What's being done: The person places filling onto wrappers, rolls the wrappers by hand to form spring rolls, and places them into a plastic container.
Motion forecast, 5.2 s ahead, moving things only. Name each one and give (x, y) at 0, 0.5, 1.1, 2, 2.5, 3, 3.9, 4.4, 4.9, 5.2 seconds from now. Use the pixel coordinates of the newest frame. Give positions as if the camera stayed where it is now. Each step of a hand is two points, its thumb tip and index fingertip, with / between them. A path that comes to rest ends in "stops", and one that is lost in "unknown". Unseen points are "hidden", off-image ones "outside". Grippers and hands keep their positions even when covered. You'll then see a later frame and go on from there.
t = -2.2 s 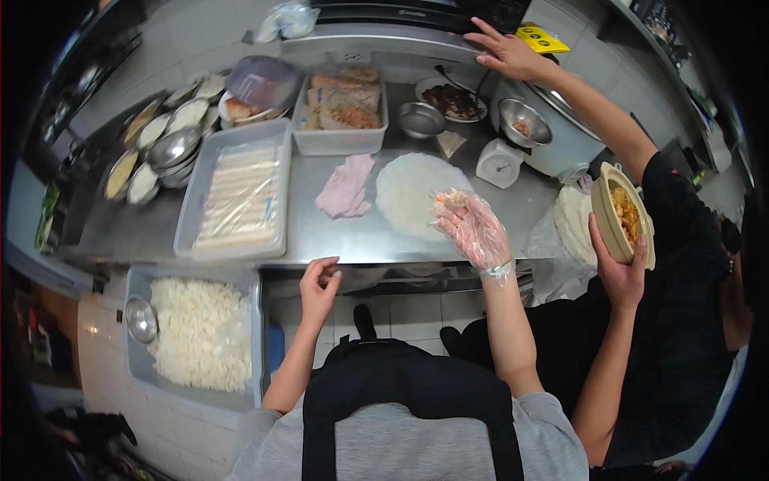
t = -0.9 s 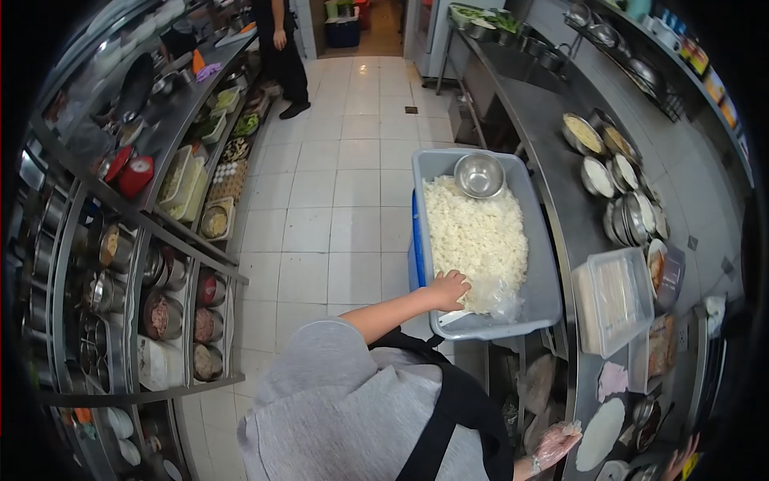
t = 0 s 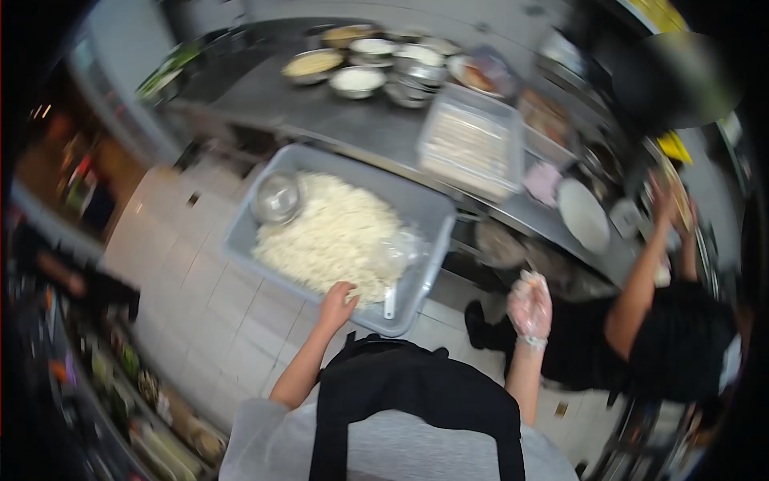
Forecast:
right hand: (541, 278)/(536, 274) (534, 301)/(528, 303) (506, 282)/(502, 282) (507, 278)/(503, 278) (510, 279)/(509, 277) (502, 287)/(500, 285) (502, 281)/(501, 281) (497, 278)/(496, 277) (506, 139)/(502, 123) (498, 113)/(500, 102)

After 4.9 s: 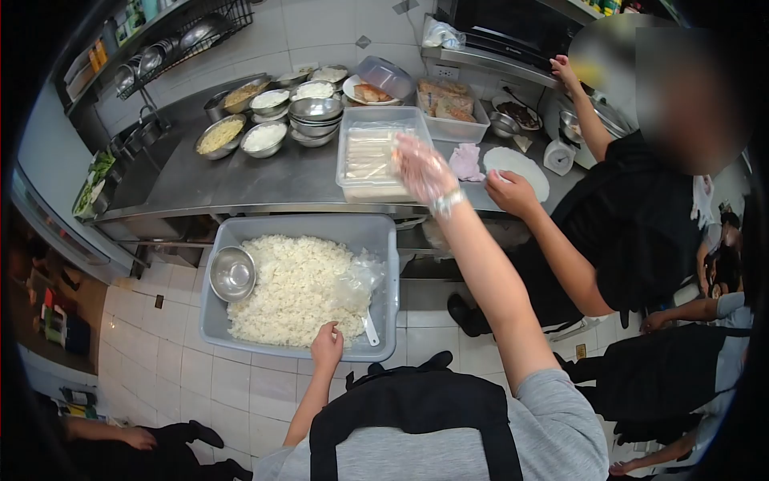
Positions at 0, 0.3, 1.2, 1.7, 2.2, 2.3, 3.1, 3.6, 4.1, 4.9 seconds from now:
right hand: (404, 145)/(397, 131) (390, 122)/(392, 110) (472, 72)/(459, 69) (445, 82)/(443, 85) (511, 79)/(483, 73) (527, 76)/(496, 66) (484, 217)/(481, 220) (494, 230)/(490, 233) (488, 227)/(483, 230) (493, 235)/(489, 236)

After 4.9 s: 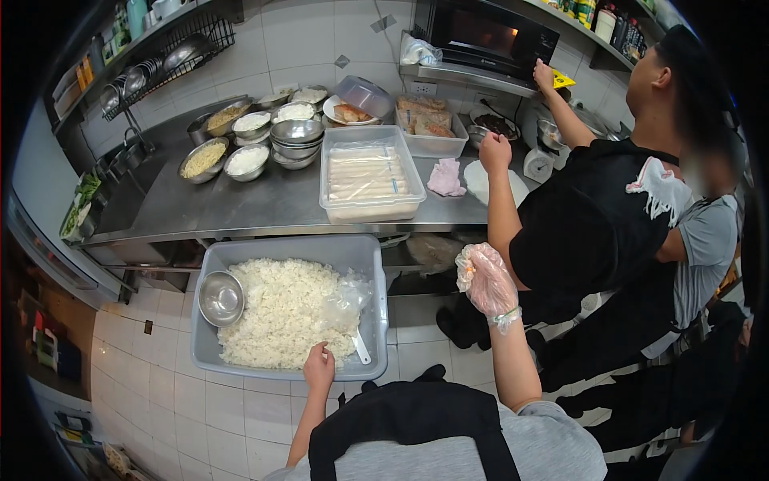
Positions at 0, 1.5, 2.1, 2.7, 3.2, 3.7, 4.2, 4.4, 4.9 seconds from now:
portion of orange-pink minced filling: hidden (552, 136) (552, 136) (552, 136) (552, 136) (531, 162) (503, 180) stops
left hand: (328, 349)/(326, 341) (442, 253)/(442, 242) (484, 194)/(483, 188) (505, 168)/(504, 161) (546, 141)/(546, 134) (496, 172)/(493, 165) (495, 198)/(492, 192) stops
right hand: (477, 249)/(472, 250) (532, 189)/(530, 189) (567, 195)/(566, 195) (569, 139)/(568, 136) (551, 139)/(545, 134) (531, 171)/(524, 161) (495, 186)/(493, 176) (497, 194)/(494, 184) (504, 194)/(499, 181)

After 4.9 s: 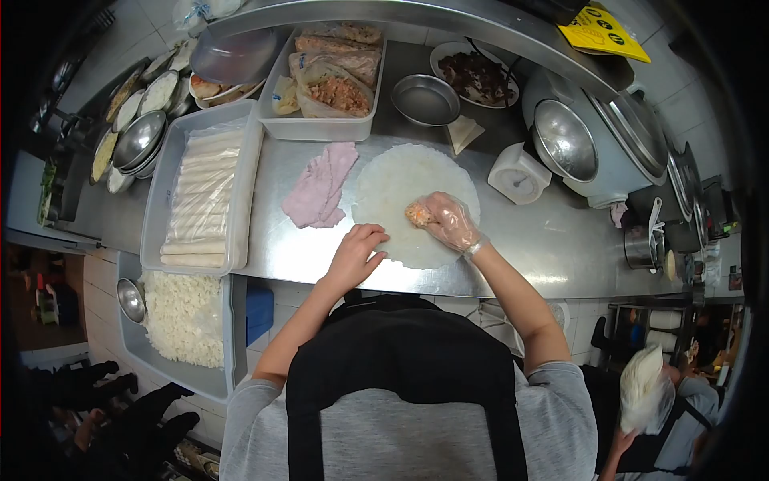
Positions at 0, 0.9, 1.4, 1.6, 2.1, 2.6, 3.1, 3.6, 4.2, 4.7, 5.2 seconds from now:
portion of orange-pink minced filling: (422, 214) (422, 217) (414, 212) (410, 216) (407, 211) (406, 209) (401, 211) (400, 208) (396, 211) (384, 207) (384, 206)
right hand: (424, 225)/(421, 200) (414, 227)/(419, 203) (412, 215)/(413, 194) (404, 220)/(402, 201) (407, 245)/(406, 211) (410, 223)/(420, 198) (393, 216)/(401, 203) (402, 220)/(403, 193) (399, 220)/(398, 186) (392, 218)/(384, 190) (389, 213)/(393, 195)

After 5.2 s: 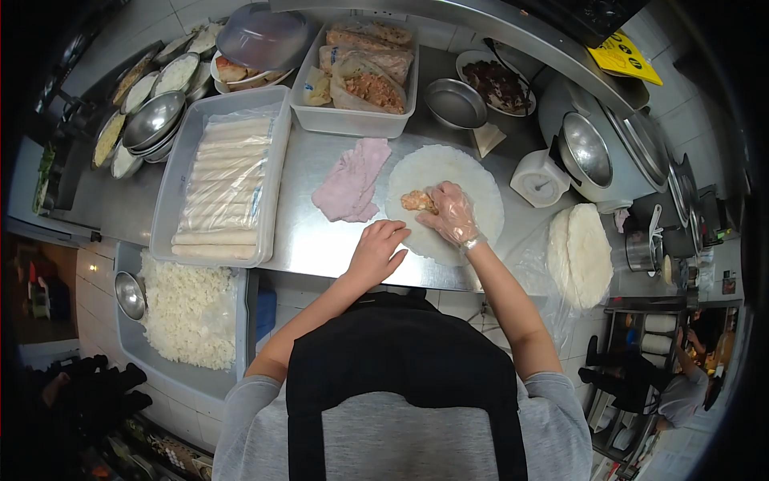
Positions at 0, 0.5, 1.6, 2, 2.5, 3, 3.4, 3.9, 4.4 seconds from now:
left hand: (403, 249)/(407, 229) (403, 249)/(408, 229) (403, 249)/(407, 229) (416, 243)/(415, 224) stops
right hand: (424, 210)/(429, 193) (406, 208)/(411, 192) (438, 214)/(439, 195) (439, 209)/(436, 193) (436, 211)/(438, 196) (441, 210)/(444, 194) (448, 212)/(449, 199) (448, 214)/(452, 198) (458, 213)/(460, 194)

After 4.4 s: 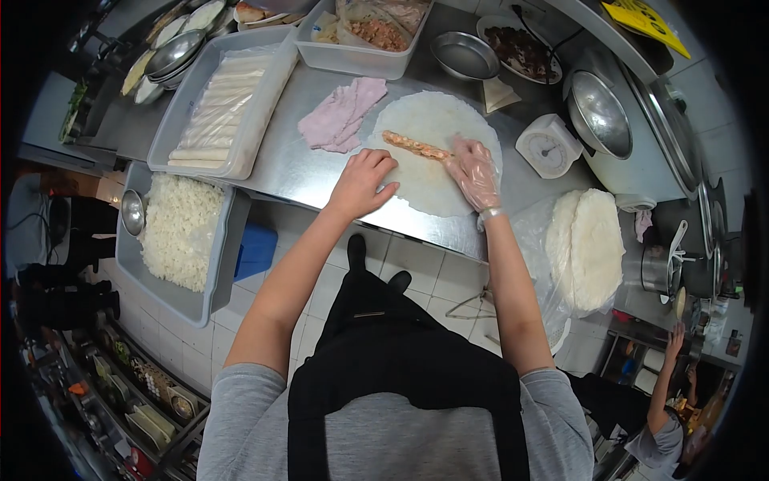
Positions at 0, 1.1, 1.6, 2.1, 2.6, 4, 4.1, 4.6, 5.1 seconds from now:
right hand: (447, 160)/(452, 140) (457, 162)/(462, 145) (460, 172)/(467, 153) (456, 160)/(459, 143) (405, 146)/(409, 135) (438, 155)/(441, 141) (442, 156)/(442, 143) (428, 148)/(431, 144) (441, 160)/(446, 144)

